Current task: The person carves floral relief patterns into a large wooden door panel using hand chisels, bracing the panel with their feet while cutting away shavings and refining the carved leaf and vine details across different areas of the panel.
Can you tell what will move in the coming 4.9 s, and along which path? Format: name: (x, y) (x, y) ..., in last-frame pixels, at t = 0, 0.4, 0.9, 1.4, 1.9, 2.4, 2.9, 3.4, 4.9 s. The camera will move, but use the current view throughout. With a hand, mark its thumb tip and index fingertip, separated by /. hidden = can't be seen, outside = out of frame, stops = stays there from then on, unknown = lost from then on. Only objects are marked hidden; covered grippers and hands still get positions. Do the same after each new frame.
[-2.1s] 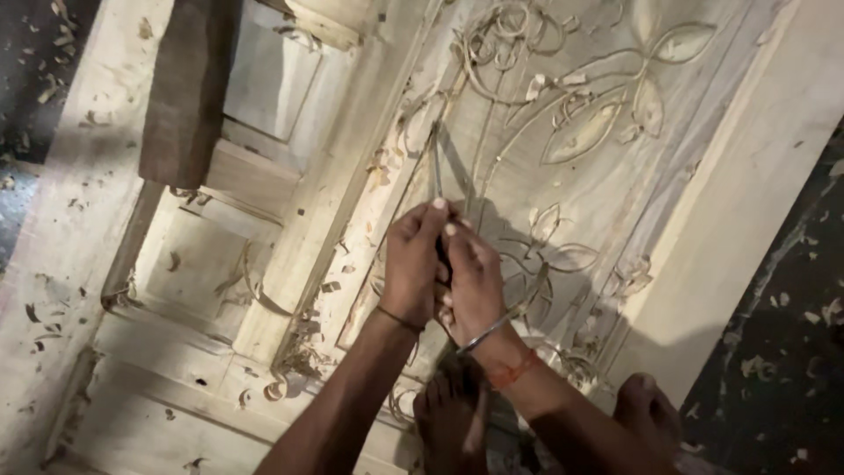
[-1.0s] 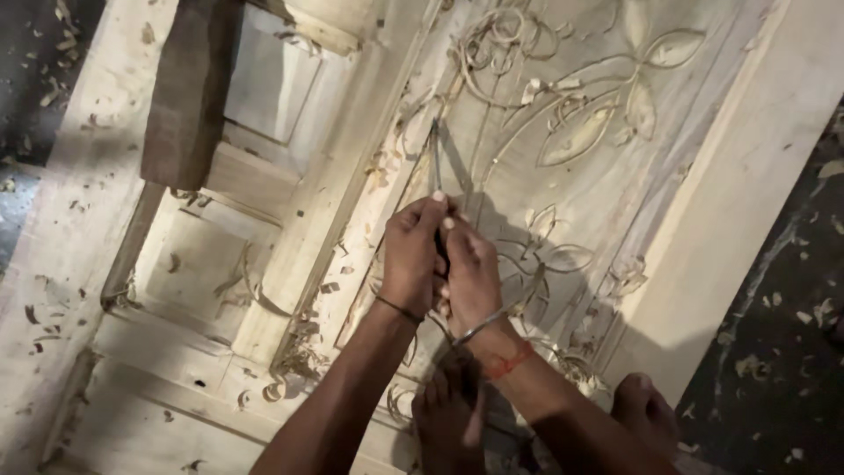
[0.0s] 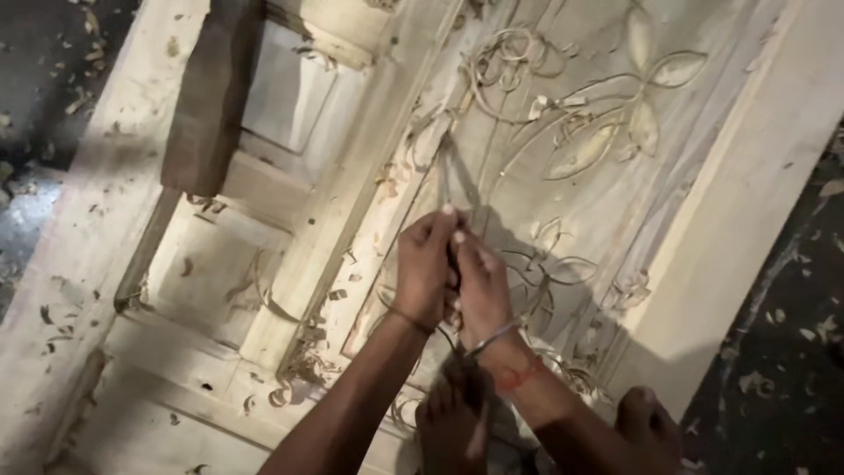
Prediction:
steel chisel with dark wooden handle: (450, 212) (451, 201) (452, 201) (457, 214) (457, 230) (460, 224) (458, 214) stops
left hand: (448, 204)/(466, 224) (447, 206)/(465, 223) (450, 199)/(471, 218) (450, 224)/(475, 238) (447, 224)/(467, 252) (448, 228)/(474, 256) (448, 221)/(468, 249) (451, 216)/(468, 239) (449, 209)/(470, 242)

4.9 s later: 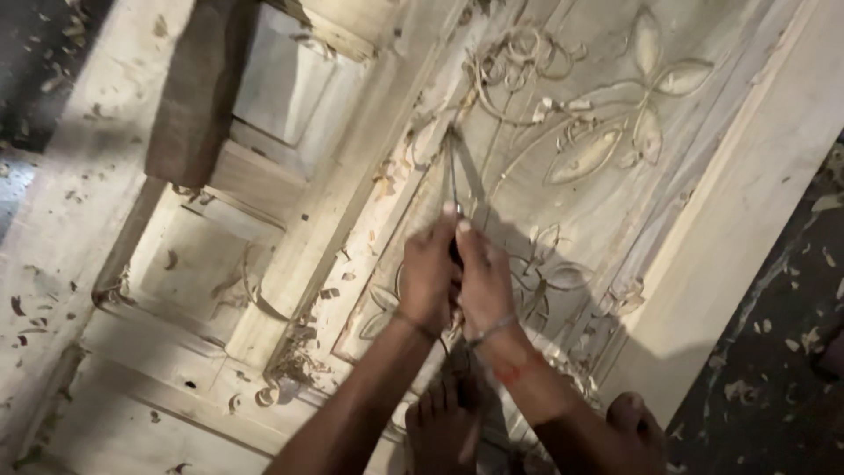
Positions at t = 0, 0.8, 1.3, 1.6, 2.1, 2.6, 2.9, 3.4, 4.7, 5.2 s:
steel chisel with dark wooden handle: (458, 210) (456, 214) (458, 204) (462, 199) (466, 192) (464, 201) (466, 186) (466, 201) (468, 184) (461, 223)
left hand: (447, 209)/(467, 243) (447, 207)/(464, 238) (448, 200)/(467, 230) (450, 197)/(467, 233) (455, 195)/(470, 229) (451, 198)/(469, 236) (455, 191)/(471, 226) (455, 195)/(475, 229) (460, 175)/(473, 214) (448, 222)/(465, 243)
right hand: (467, 226)/(442, 237) (466, 223)/(444, 233) (466, 217)/(444, 231) (471, 211)/(446, 229) (474, 208)/(452, 226) (473, 217)/(448, 230) (475, 204)/(455, 222) (476, 211)/(453, 231) (478, 192)/(463, 215) (463, 241)/(445, 259)

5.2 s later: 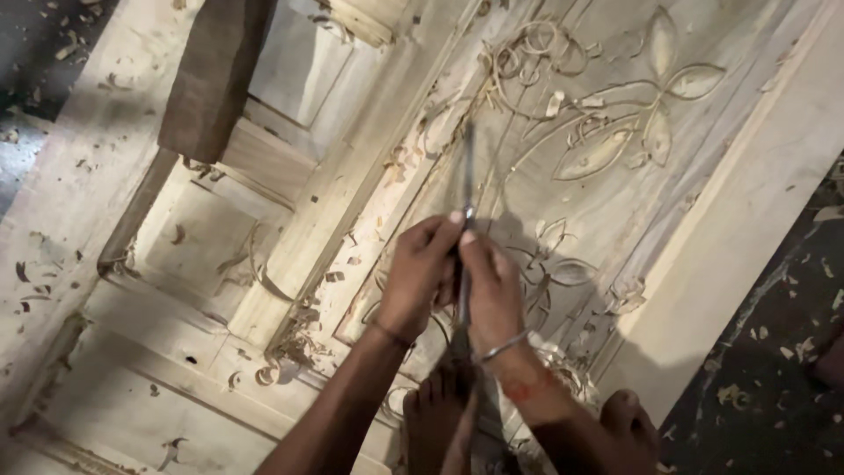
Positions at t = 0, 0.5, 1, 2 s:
steel chisel with dark wooden handle: (468, 215) (416, 238) (402, 235) (430, 182)
left hand: (456, 213)/(471, 236) (398, 282)/(401, 258) (386, 279)/(383, 253) (410, 231)/(406, 210)
right hand: (469, 233)/(450, 250) (404, 260)/(395, 273) (408, 213)/(394, 239) (433, 170)/(417, 196)

